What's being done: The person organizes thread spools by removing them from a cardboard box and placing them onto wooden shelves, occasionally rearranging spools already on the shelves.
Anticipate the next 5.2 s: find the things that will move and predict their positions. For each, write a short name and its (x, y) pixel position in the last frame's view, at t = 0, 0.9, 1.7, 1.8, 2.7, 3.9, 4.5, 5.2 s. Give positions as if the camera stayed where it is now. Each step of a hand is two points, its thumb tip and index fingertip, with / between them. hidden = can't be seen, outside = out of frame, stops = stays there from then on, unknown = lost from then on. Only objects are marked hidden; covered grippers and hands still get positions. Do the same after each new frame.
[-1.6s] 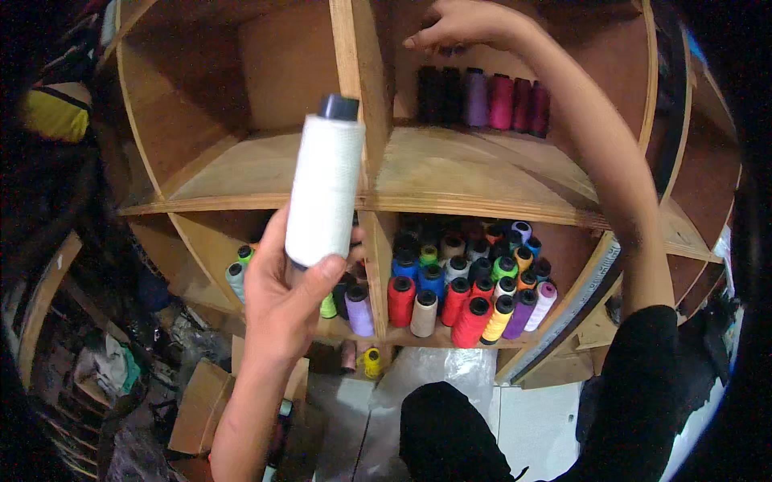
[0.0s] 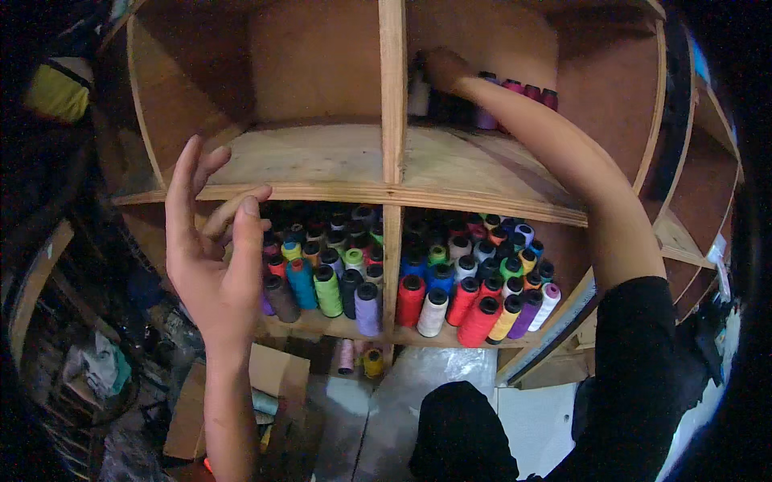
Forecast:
white thread spool with black core: (419, 93) hidden hidden hidden (411, 109) hidden hidden hidden
pale blue-green thread spool: hidden (288, 330) (319, 296) (305, 318) (493, 142) (406, 107) (427, 114) (427, 114)
orange thread spool with black core: hidden hidden hidden hidden (219, 416) (232, 167) (315, 207) (430, 113)
orange thread spool with black core: hidden hidden hidden hidden (237, 431) (271, 197) (345, 248) (256, 211)
white thread spool with purple core: hidden (286, 311) (286, 311) (300, 299) (215, 446) (239, 228) (305, 274) (222, 248)
left hand: (243, 200)/(194, 142) (276, 257)/(270, 242) (327, 273)/(339, 225) (314, 286)/(327, 250) (222, 426)/(209, 402) (192, 198)/(228, 190) (250, 213)/(305, 203) (200, 227)/(219, 207)

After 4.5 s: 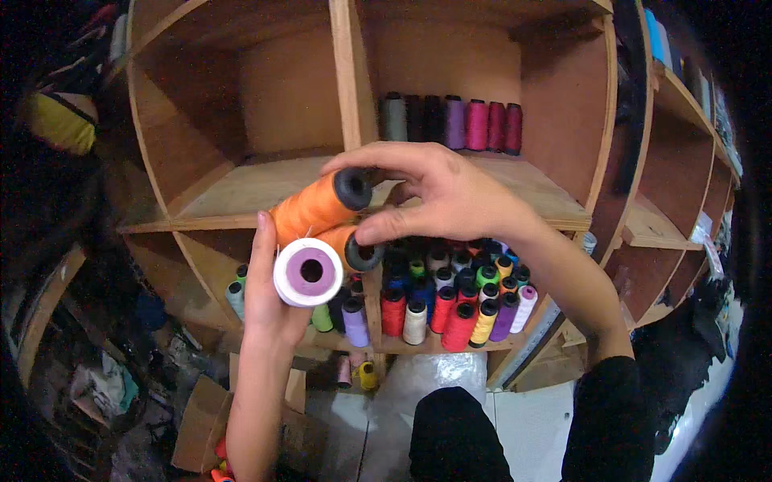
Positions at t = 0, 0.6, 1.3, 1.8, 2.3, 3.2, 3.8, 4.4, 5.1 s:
orange thread spool with black core: (318, 206) (432, 114) (449, 117) stops
orange thread spool with black core: (347, 247) (259, 210) (279, 208) (361, 204) (480, 101) (470, 118) stops
white thread spool with purple core: (308, 272) (225, 247) (248, 239) (304, 232) (256, 222) (336, 222) (504, 113) (494, 124) (492, 123)
left hand: (253, 212)/(308, 203) (203, 226)/(222, 207) (220, 219)/(237, 205) (278, 203)/(307, 194) (246, 208)/(280, 197) (292, 220)/(328, 206) (226, 208)/(269, 192) (190, 211)/(226, 188) (215, 406)/(213, 401)
right hand: (357, 224)/(339, 174) (433, 100)/(446, 96) (434, 99)/(448, 103) (385, 217)/(365, 163) (477, 98)/(493, 104) (350, 277)/(352, 207) (497, 114)/(504, 110) (487, 124)/(497, 127) (399, 269)/(394, 253)

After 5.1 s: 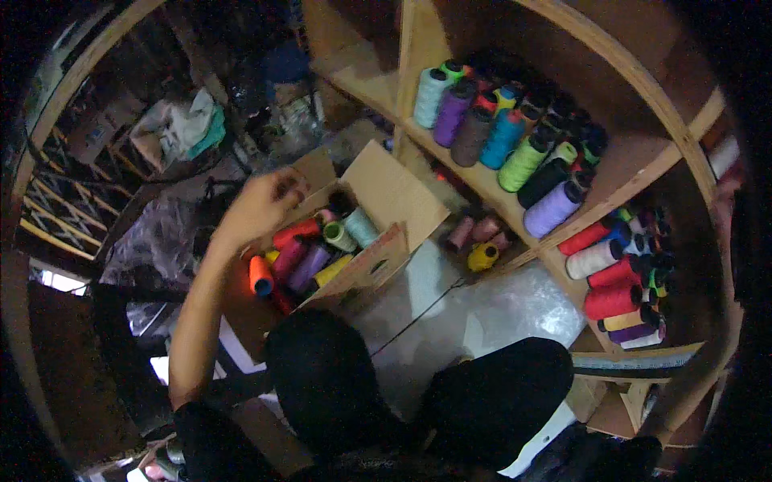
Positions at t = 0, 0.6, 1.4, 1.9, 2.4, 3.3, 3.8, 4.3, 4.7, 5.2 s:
cream thread spool with green core: (340, 236) (334, 239) (342, 142) (396, 70) hidden hidden hidden hidden hidden hidden
light blue thread spool: (358, 225) (363, 241) (365, 180) (419, 135) (500, 159) (492, 200) (505, 194) (548, 180) (624, 244) hidden
red thread spool: (297, 231) (311, 236) (300, 223) (347, 236) (416, 236) (423, 258) (433, 249) (455, 248) (485, 288) (434, 202)
bright pink thread spool: (288, 258) (287, 258) (286, 257) (324, 293) (398, 304) (399, 300) (414, 296) (435, 304) (478, 356) (430, 274)
left hand: (292, 203)/(290, 197) (316, 273)/(304, 232) (308, 221)/(305, 210) (312, 223)/(361, 174) (413, 231)/(437, 182) (427, 249)/(441, 218) (436, 245)/(454, 214) (465, 255)/(488, 207) (512, 309)/(538, 241) (442, 174)/(451, 159)
right hand: (656, 184)/(658, 165) (345, 257)/(334, 228) (376, 150)/(367, 128) (432, 105)/(437, 60) unknown

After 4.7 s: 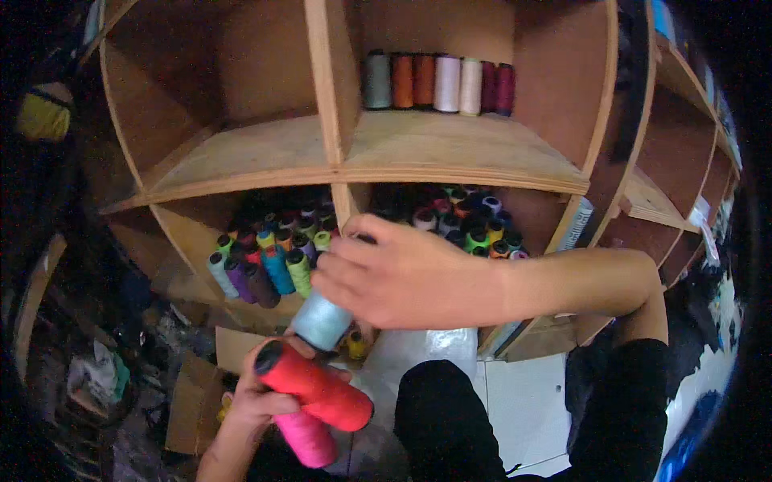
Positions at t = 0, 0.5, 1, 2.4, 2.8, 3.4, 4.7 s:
light blue thread spool: (326, 313) (497, 82) (485, 89) stops
red thread spool: (314, 386) (265, 348) (266, 347) (513, 93) stops
bright pink thread spool: (304, 434) (276, 399) (275, 396) (305, 409) (303, 403) (329, 175) hidden
left hand: (281, 401)/(296, 345) (233, 341)/(247, 318) (238, 338)/(252, 320) (310, 374)/(293, 332) (301, 365)/(287, 330) (179, 189)/(208, 143) (212, 409)/(206, 397)
right hand: (367, 289)/(331, 270) (491, 88)/(505, 86) (492, 102)/(497, 99) (518, 76)/(512, 60) (511, 50)/(514, 41) (343, 212)/(334, 183) unknown

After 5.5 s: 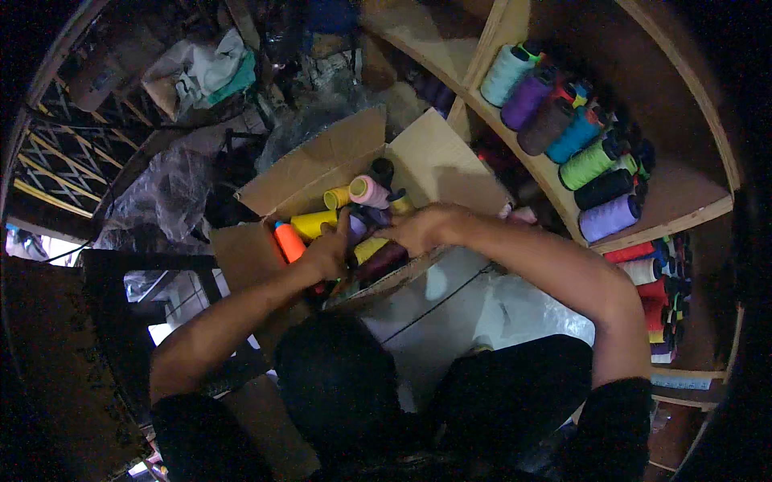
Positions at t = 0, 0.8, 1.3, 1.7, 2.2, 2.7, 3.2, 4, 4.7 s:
maroon thread spool: (381, 261) (403, 247) (420, 235) (515, 165) (519, 164) (506, 115) hidden hidden hidden
golden yellow thread spool: (369, 247) (394, 221) (417, 198) (555, 137) (559, 130) (466, 164) (433, 124) (525, 133) (545, 165)
neon orange thread spool with blue core: (289, 243) (309, 265) (348, 235) (405, 192) (509, 207) (515, 203) (484, 144) (566, 163) (580, 194)
lavender thread spool: (352, 229) (328, 252) (336, 263) (379, 137) (473, 112) (463, 132) (432, 96) (524, 110) (527, 138)
left hand: (345, 270)/(342, 207) (302, 251)/(323, 231) (334, 260)/(346, 251) (386, 192)/(388, 149) (457, 152)/(464, 137) (439, 133)/(466, 130) (396, 117)/(429, 110) (502, 119)/(513, 121) (515, 154)/(521, 151)
right hand: (414, 261)/(383, 249) (405, 253)/(387, 245) (437, 233)/(410, 218) (552, 185)/(516, 158) (573, 137)/(533, 111) (575, 125)/(537, 108) unknown

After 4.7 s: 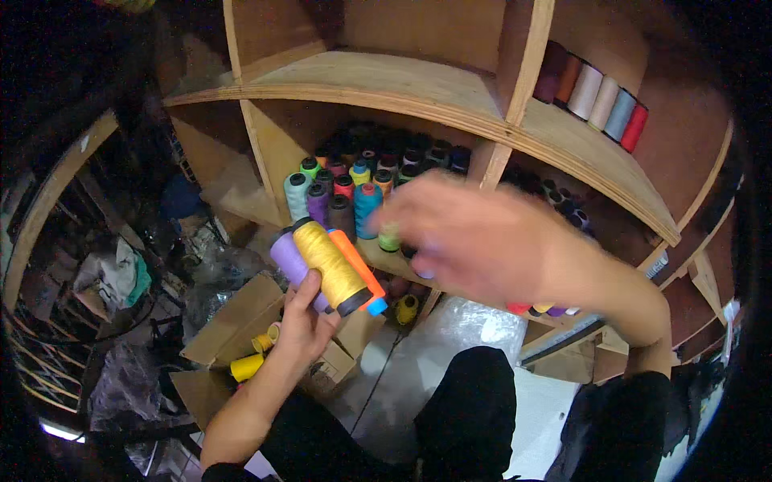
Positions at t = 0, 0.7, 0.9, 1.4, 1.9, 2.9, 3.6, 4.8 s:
golden yellow thread spool: (329, 266) (358, 265) (602, 111) (570, 81) (568, 80) (600, 98) stops
neon orange thread spool with blue core: (358, 271) (377, 318) (343, 286) (349, 281) (344, 281) (391, 333) (534, 66) (584, 76)
lavender thread spool: (296, 265) (306, 277) (292, 284) (300, 277) (295, 278) (326, 299) (337, 300) (478, 204)
left hand: (303, 275)/(320, 261) (321, 285)/(334, 275) (321, 291)/(316, 276) (325, 287)/(315, 272) (322, 289)/(312, 272) (342, 329)/(350, 299) (358, 329)/(355, 283) (434, 236)/(460, 222)
right hand: (429, 245)/(403, 216) (366, 290)/(370, 284) (594, 161)/(542, 131) (559, 92)/(574, 89) (554, 90)/(581, 103) (412, 350)/(391, 323) (521, 56)/(530, 64) (534, 212)/(533, 155)

